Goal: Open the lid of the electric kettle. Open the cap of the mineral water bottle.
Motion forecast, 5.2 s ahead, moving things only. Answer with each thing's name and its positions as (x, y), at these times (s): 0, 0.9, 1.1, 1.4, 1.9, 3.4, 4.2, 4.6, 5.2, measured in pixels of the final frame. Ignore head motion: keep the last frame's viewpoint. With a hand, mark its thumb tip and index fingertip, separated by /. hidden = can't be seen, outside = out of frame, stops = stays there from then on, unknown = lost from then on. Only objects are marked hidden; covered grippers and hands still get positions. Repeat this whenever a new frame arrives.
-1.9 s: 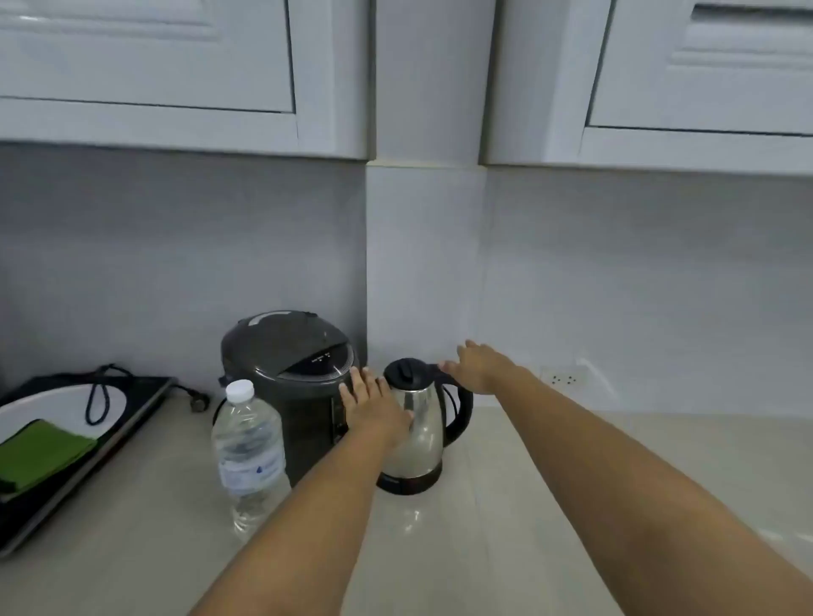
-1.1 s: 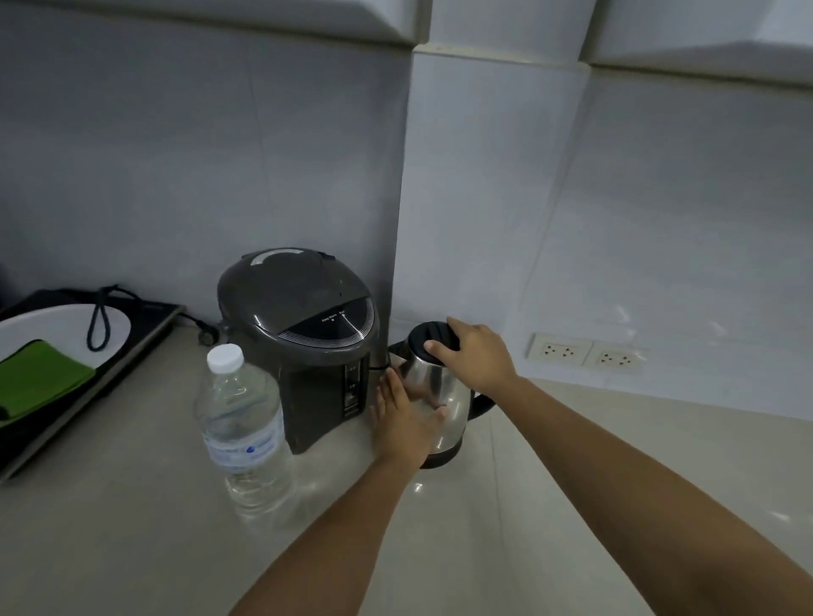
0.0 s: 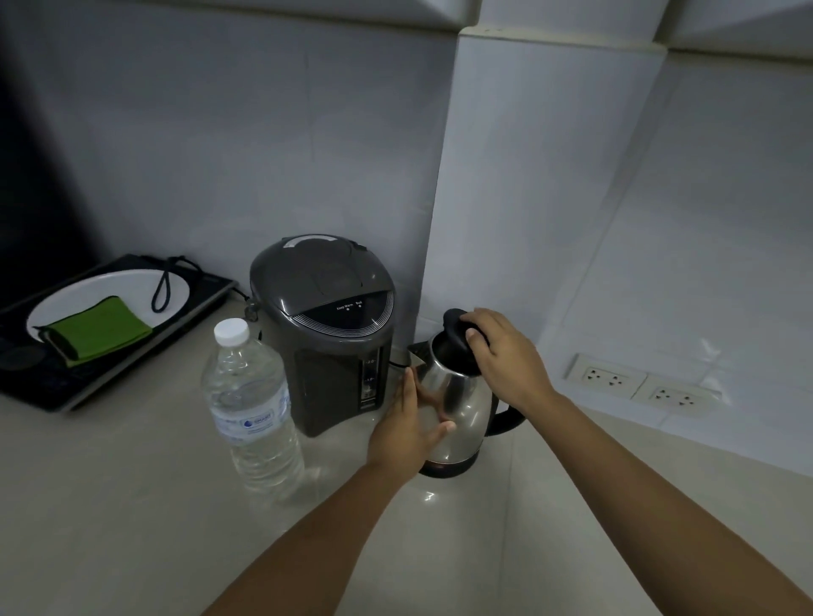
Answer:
stainless steel electric kettle with black lid: (453, 401) (452, 402) (452, 403) (451, 402) (451, 403) (454, 387) (423, 481) (396, 529) (386, 543)
left hand: (453, 421)/(405, 363) (450, 421)/(403, 363) (451, 420)/(404, 363) (451, 420)/(404, 363) (452, 421)/(404, 363) (453, 420)/(414, 352) (417, 528)/(382, 426) (384, 587)/(359, 472) (378, 585)/(345, 472)
right hand: (473, 328)/(463, 315) (506, 329)/(498, 296) (501, 341)/(520, 297) (494, 361)/(533, 314) (489, 377)/(538, 335) (479, 387)/(540, 345) (450, 494)/(535, 439) (418, 554)/(512, 498) (411, 568)/(522, 528)

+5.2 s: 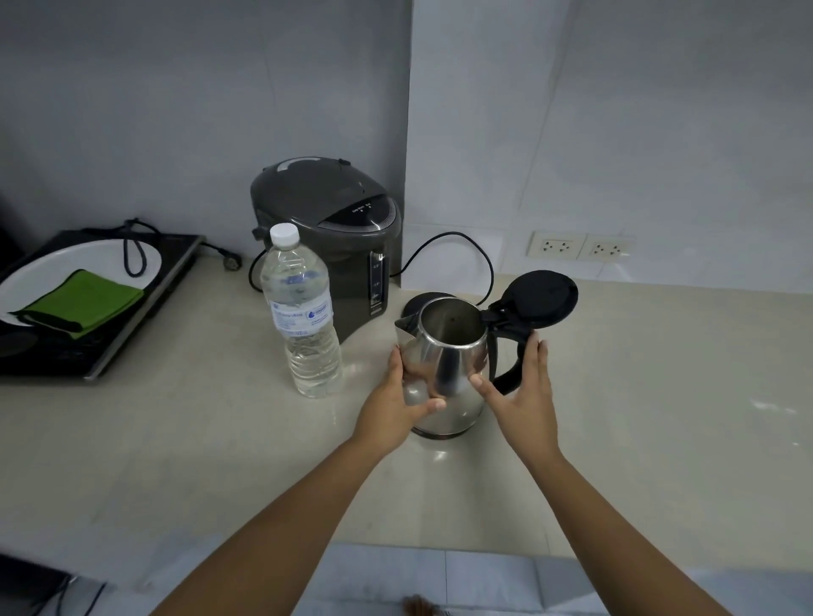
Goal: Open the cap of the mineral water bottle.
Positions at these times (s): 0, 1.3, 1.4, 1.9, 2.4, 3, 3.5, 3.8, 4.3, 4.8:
stainless steel electric kettle with black lid: (446, 368) (427, 367) stops
white bottle cap: (285, 234) (284, 232) (284, 230) (283, 230) (284, 230) (286, 228) (299, 224) (351, 262) (336, 410) (331, 417)
left hand: (445, 400)/(391, 342) (318, 321)/(282, 286) (318, 320)/(282, 285) (315, 322)/(288, 289) (315, 324)/(289, 290) (316, 325)/(289, 289) (316, 330)/(287, 294) (310, 298)/(277, 250) (306, 295)/(282, 250) (302, 296)/(280, 249)
right hand: (471, 374)/(538, 328) (268, 242)/(282, 224) (269, 238)/(281, 224) (283, 233)/(268, 216) (270, 230)/(282, 221) (264, 236)/(283, 224) (305, 230)/(285, 210) (345, 269)/(350, 245) (329, 419)/(335, 400) (313, 425)/(339, 393)

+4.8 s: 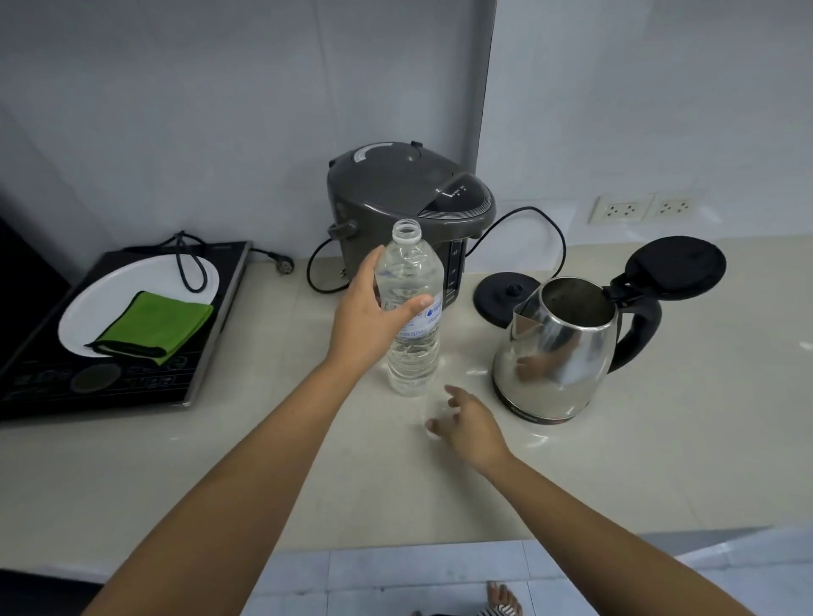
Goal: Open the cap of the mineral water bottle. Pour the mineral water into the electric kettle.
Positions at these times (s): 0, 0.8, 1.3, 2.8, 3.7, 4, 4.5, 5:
stainless steel electric kettle with black lid: (560, 352) (560, 352) (560, 352) (582, 356) stops
clear plastic water bottle: (412, 311) (429, 311) (560, 374) (761, 432) (770, 430) (778, 430) (784, 430) (788, 430)
left hand: (432, 295)/(386, 247) (451, 299)/(404, 239) (557, 330)/(528, 273) (587, 369)/(533, 323) (589, 370)/(533, 326) (593, 369)/(526, 328) (589, 370)/(532, 326) (586, 369)/(532, 324)
right hand: (428, 426)/(441, 390) (395, 332)/(441, 304) (528, 396)/(570, 356) (720, 428)/(724, 385) (728, 424)/(722, 376) (734, 421)/(724, 375) (738, 420)/(728, 373) (741, 418)/(734, 372)

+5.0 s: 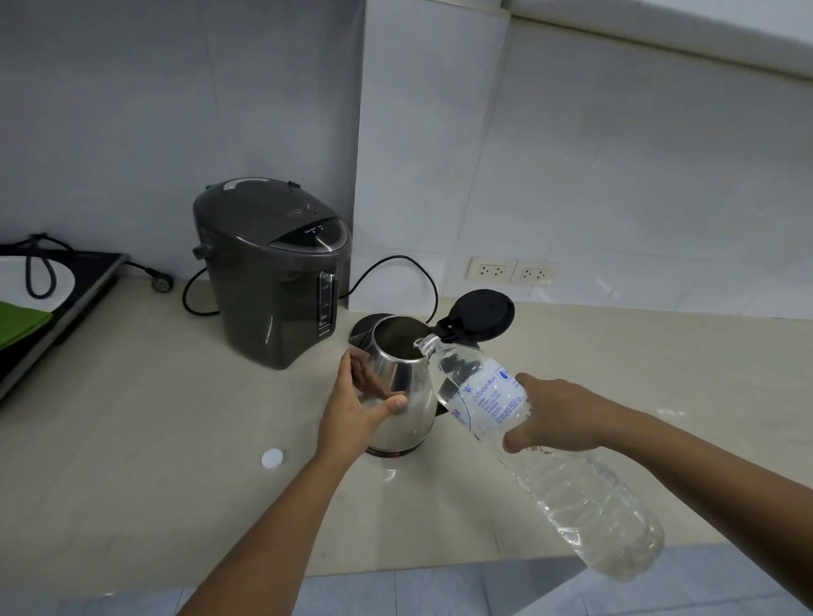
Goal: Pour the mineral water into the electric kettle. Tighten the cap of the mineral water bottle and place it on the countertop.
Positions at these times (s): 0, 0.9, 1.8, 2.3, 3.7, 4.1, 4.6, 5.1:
clear plastic water bottle: (539, 456) (541, 453) (533, 460) (495, 467) (248, 363) stops
white bottle cap: (272, 458) (272, 458) (272, 458) (272, 458) (187, 280) (244, 275) stops
left hand: (406, 400)/(367, 356) (407, 400)/(363, 352) (407, 401)/(367, 356) (404, 403)/(365, 360) (197, 289)/(196, 267) (260, 288)/(264, 266) (261, 292)/(258, 271) (268, 294)/(246, 276)
right hand: (504, 445)/(512, 406) (506, 441)/(511, 403) (499, 450)/(506, 409) (470, 469)/(485, 429) (236, 403)/(270, 361) (230, 411)/(274, 354) (232, 404)/(276, 347) (234, 403)/(275, 349)

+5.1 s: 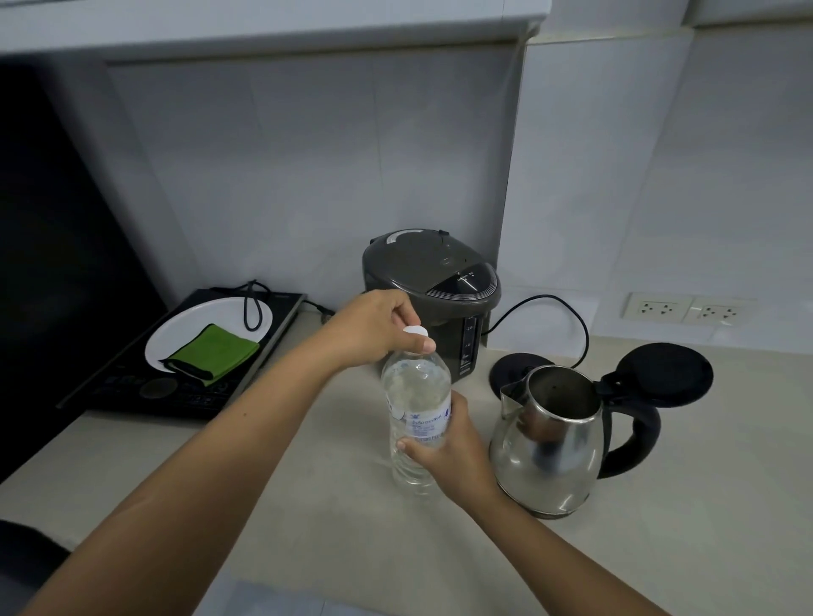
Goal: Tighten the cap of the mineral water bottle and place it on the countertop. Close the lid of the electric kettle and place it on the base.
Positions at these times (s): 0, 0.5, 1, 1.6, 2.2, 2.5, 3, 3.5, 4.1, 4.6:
left hand: (436, 349)/(416, 330) (437, 348)/(413, 335) (416, 346)/(433, 323) (422, 343)/(422, 323) (418, 342)/(425, 321) (419, 345)/(422, 318) (428, 411)/(419, 358) (552, 482)/(483, 412) (582, 478)/(491, 400) (579, 477)/(492, 398)
right hand: (398, 444)/(432, 394) (397, 441)/(434, 392) (396, 442)/(433, 392) (398, 440)/(433, 393) (398, 442)/(432, 393) (397, 444)/(433, 388) (485, 447)/(491, 394) (648, 466)/(673, 425) (653, 429)/(671, 373) (648, 389)/(635, 352)

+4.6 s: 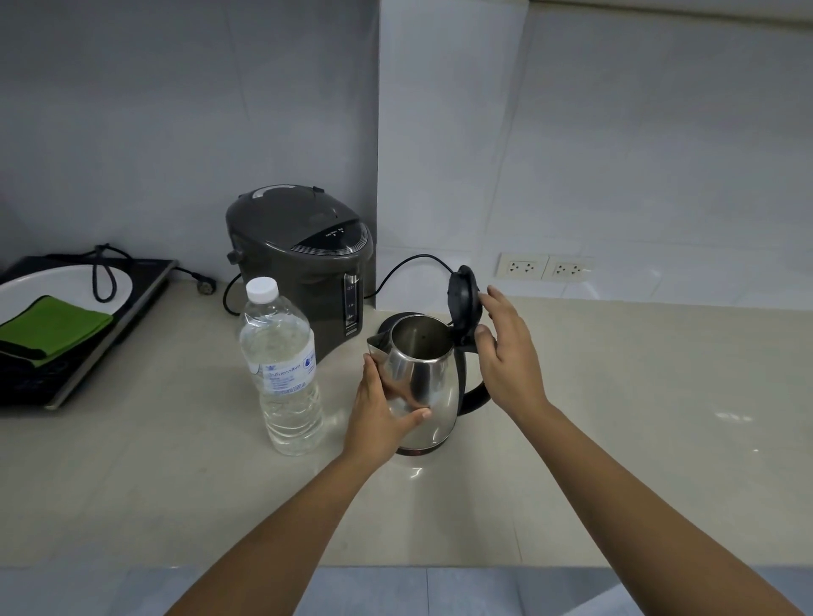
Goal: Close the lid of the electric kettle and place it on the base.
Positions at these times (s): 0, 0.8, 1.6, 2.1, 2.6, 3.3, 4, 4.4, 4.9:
stainless steel electric kettle with black lid: (422, 385) (422, 387) (419, 385) (418, 386) (418, 385) (418, 386) (419, 384) (421, 384) (443, 310)
left hand: (436, 412)/(364, 350) (431, 413)/(364, 351) (429, 413)/(363, 353) (427, 412)/(363, 354) (428, 413)/(364, 354) (428, 414)/(364, 354) (425, 419)/(362, 353) (418, 423)/(374, 357) (447, 339)/(402, 287)
right hand: (486, 327)/(477, 295) (429, 308)/(422, 293) (423, 329)/(416, 318) (425, 354)/(419, 339) (418, 334)/(414, 322) (406, 349)/(409, 312) (461, 364)/(504, 331) (461, 361)/(493, 335) (481, 271)/(502, 256)

